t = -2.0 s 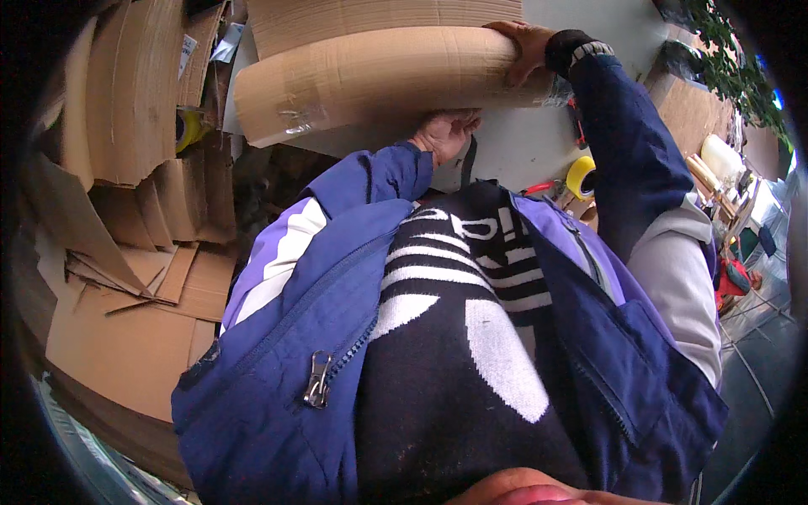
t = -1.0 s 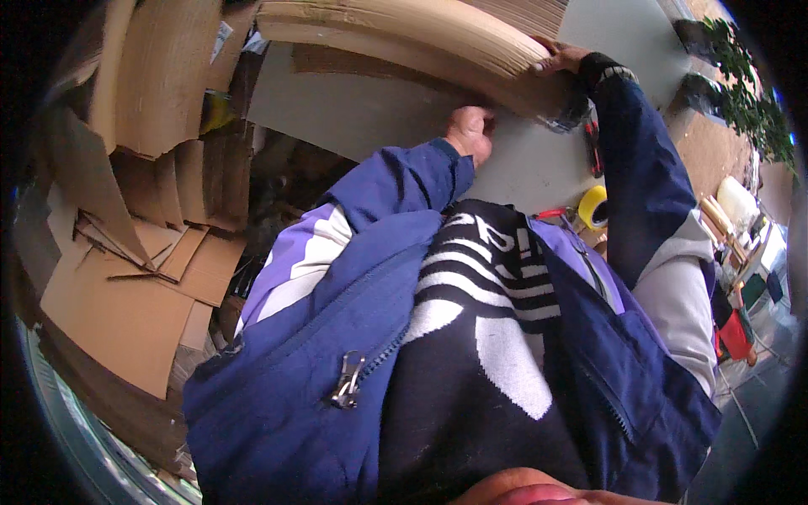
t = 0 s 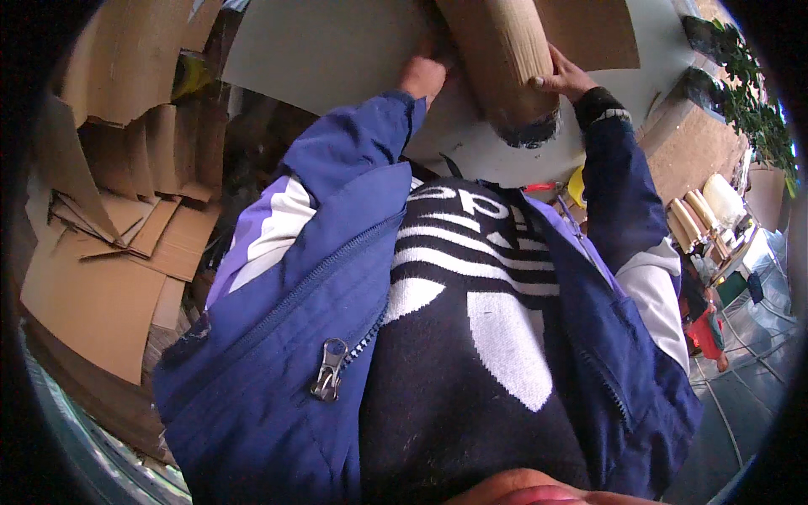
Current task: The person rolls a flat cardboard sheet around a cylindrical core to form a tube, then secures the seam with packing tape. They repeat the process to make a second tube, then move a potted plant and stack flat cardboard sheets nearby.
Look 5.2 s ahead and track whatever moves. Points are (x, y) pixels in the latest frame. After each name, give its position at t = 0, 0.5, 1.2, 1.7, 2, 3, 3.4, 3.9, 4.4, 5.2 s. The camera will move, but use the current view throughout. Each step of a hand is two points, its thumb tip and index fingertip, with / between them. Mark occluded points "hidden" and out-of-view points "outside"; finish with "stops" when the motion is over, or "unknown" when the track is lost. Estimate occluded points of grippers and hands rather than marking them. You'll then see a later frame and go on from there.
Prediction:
rolled cardboard tube: (495, 38) (510, 40) outside (472, 0) (496, 37) (498, 41) (445, 16) (447, 19) (442, 28) (435, 47)
left hand: (436, 60)/(445, 50) (475, 72)/(471, 65) (457, 69)/(458, 42) (444, 38)/(438, 20) (483, 84)/(482, 82) (461, 99)/(459, 109) (478, 119)/(480, 114) (388, 19)/outside outside outside
right hand: (531, 82)/(531, 36) (529, 77)/(548, 29) (517, 102)/(542, 35) (520, 92)/(539, 24) (524, 93)/(537, 26) (524, 97)/(537, 32) (522, 125)/(535, 53) (523, 149)/(545, 72) (531, 170)/(557, 107) (544, 164)/(561, 124)

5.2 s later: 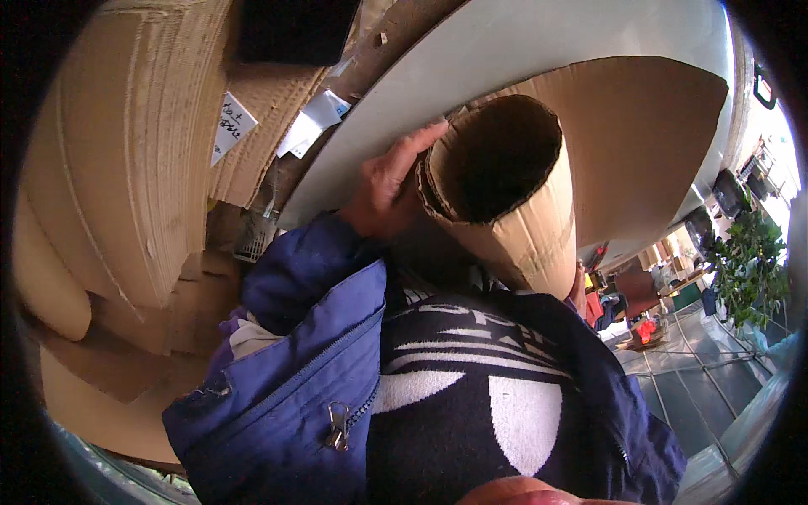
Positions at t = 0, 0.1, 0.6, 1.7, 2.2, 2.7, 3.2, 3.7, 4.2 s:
rolled cardboard tube: (511, 215) (515, 220) (512, 213) (512, 211) (506, 201) (497, 193) (504, 171) (513, 193) (507, 186)
left hand: (433, 170)/(441, 126) (431, 174)/(441, 131) (444, 182)/(434, 120) (452, 177)/(427, 125) (441, 169)/(438, 121) (435, 162)/(436, 121) (542, 284)/(574, 276) (516, 251)/(569, 250) (485, 238)/(489, 222)
right hand: (551, 289)/(575, 262) (553, 292)/(577, 265) (550, 292)/(576, 262) (552, 288)/(572, 266) (553, 284)/(571, 261) (554, 282)/(571, 260) (534, 291)/(575, 242) (519, 281)/(567, 255) (522, 272)/(570, 252)

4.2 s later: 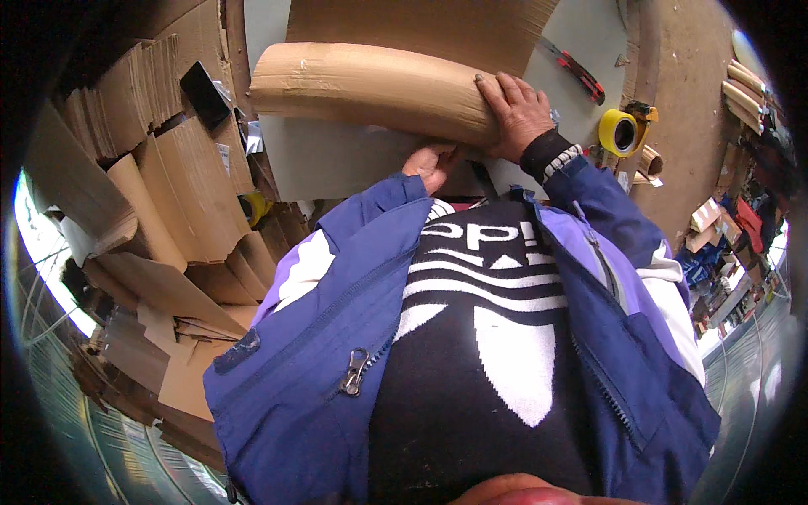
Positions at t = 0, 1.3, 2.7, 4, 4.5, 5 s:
rolled cardboard tube: (385, 88) (381, 70) (346, 101) (381, 98) (398, 96) (400, 97)
red and black utility knife: (577, 72) (577, 72) (317, 54) (445, 64) (568, 99) (566, 69)
left hand: (449, 142)/(453, 130) (464, 110)/(490, 51) (483, 130)/(493, 101) (467, 125)/(483, 99) (461, 122)/(480, 95) (458, 124)/(478, 94)
right hand: (489, 140)/(478, 78) (496, 113)/(478, 58) (351, 52)/(314, 48) (465, 66)/(436, 57) (596, 115)/(562, 96) (513, 60)/(525, 47)

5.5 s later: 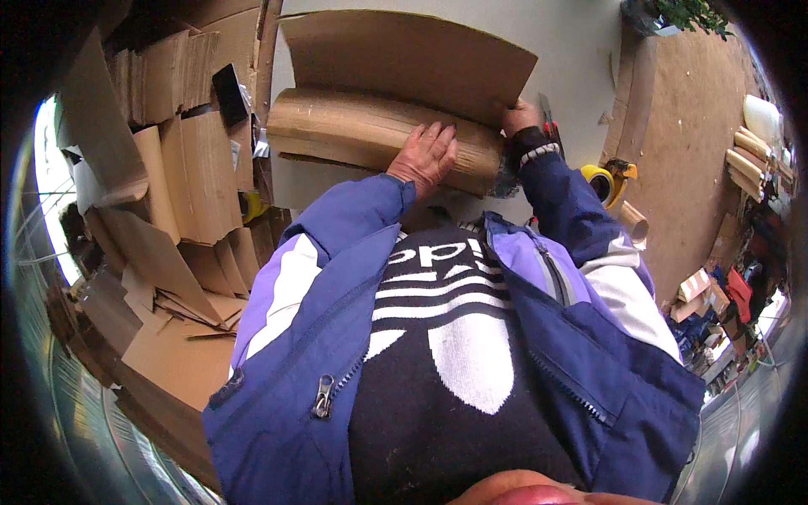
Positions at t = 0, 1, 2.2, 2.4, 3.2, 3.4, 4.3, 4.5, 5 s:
rolled cardboard tube: (385, 139) (371, 128) (374, 136) (376, 132) (389, 136) (393, 136) (386, 139) (388, 137) (373, 132)
flat cardboard sheet: (407, 61) (405, 51) (405, 51) (405, 51) (405, 51) (405, 51) (401, 67) (402, 59) (355, 57)
red and black utility knife: (550, 126) (387, 76) (380, 87) (400, 88) (483, 113) (537, 128) hidden hidden hidden
left hand: (442, 170)/(458, 141) (458, 167)/(466, 145) (464, 167)/(469, 150) (458, 170)/(468, 149) (447, 170)/(461, 144) (446, 169)/(460, 143) (443, 170)/(457, 141) (442, 163)/(457, 136) (433, 171)/(446, 138)
right hand: (490, 101)/(491, 91) (402, 99)/(404, 77) (410, 90)/(377, 80) (433, 99)/(396, 83) (516, 128)/(482, 108) (567, 144)/(537, 125) (501, 103)/(500, 91) (495, 84)/(489, 80) (394, 57)/(399, 47)

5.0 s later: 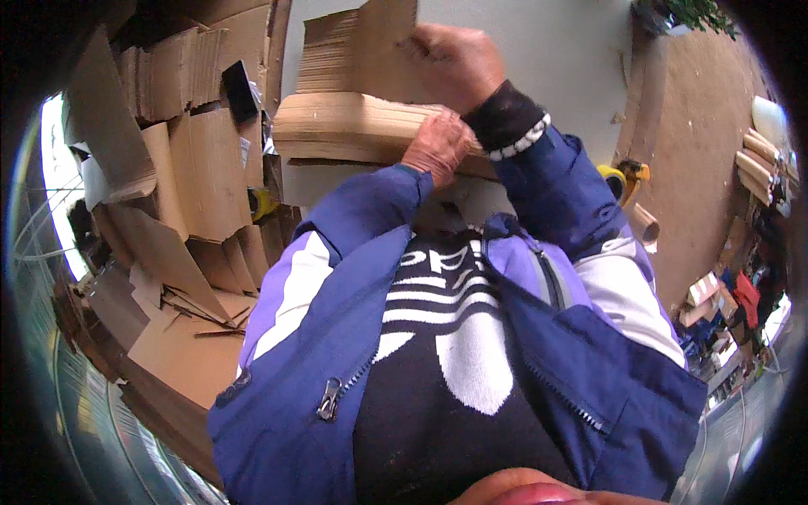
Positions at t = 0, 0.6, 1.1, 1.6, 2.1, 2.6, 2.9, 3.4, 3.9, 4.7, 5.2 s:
rolled cardboard tube: (385, 130) (386, 128) (379, 134) (397, 130) (390, 119) (391, 112) (396, 118) (406, 124) (434, 138) (424, 161) (429, 173)
flat cardboard sheet: (366, 53) (403, 47) (397, 21) (371, 20) (369, 3) outside outside (431, 39) stops
yellow tape dispenser: (622, 181) (622, 181) (622, 181) (622, 181) (622, 181) (622, 181) (622, 181) (622, 181) (622, 181) (622, 181) (632, 210)
left hand: (445, 170)/(459, 136) (470, 154)/(477, 130) (491, 158)/(495, 132) (506, 154)/(506, 129) (499, 153)/(503, 134) (484, 146)/(488, 125) (472, 148)/(481, 124) (456, 162)/(474, 118) (486, 103)/(479, 95) (464, 171)/(490, 139) (459, 192)/(490, 164)
right hand: (407, 53)/(411, 43) (440, 50)/(436, 28) (315, 86)/(313, 84) (314, 86)/(313, 85) (306, 64)/(308, 62) outside outside (527, 114)/(524, 71) (488, 168)/(476, 143) (464, 198)/(458, 185) (608, 184)/(630, 191)

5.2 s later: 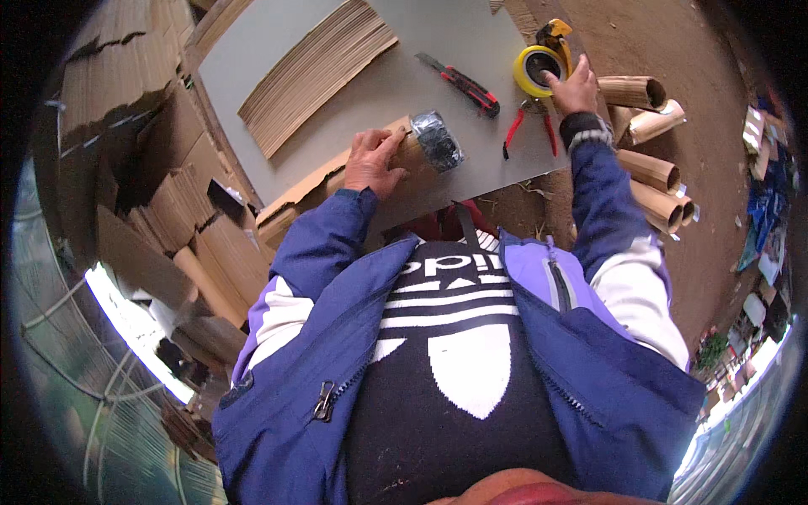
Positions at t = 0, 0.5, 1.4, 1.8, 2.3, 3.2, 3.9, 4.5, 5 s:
rolled cardboard tube: (360, 174) (348, 183) (343, 179) (341, 173) (359, 161) (379, 177) (336, 163) (348, 151) (319, 129)
yellow tape dispenser: (543, 63) (501, 94) (428, 135) (433, 189) (437, 205) (457, 203) (443, 180) (439, 176) (409, 104)
left hand: (401, 173)/(403, 133) (413, 169)/(411, 132) (427, 161)/(423, 139) (426, 164)/(421, 131) (435, 169)/(430, 117) (419, 150)/(419, 96) (398, 139)/(395, 127) (420, 141)/(425, 134) (420, 131)/(403, 112)
right hand: (550, 70)/(579, 61) (520, 99)/(513, 60) (430, 126)/(435, 102) (460, 190)/(459, 142) (452, 220)/(451, 179) (465, 220)/(461, 190) (452, 201)/(450, 167) (452, 183)/(446, 143) (407, 96)/(398, 58)

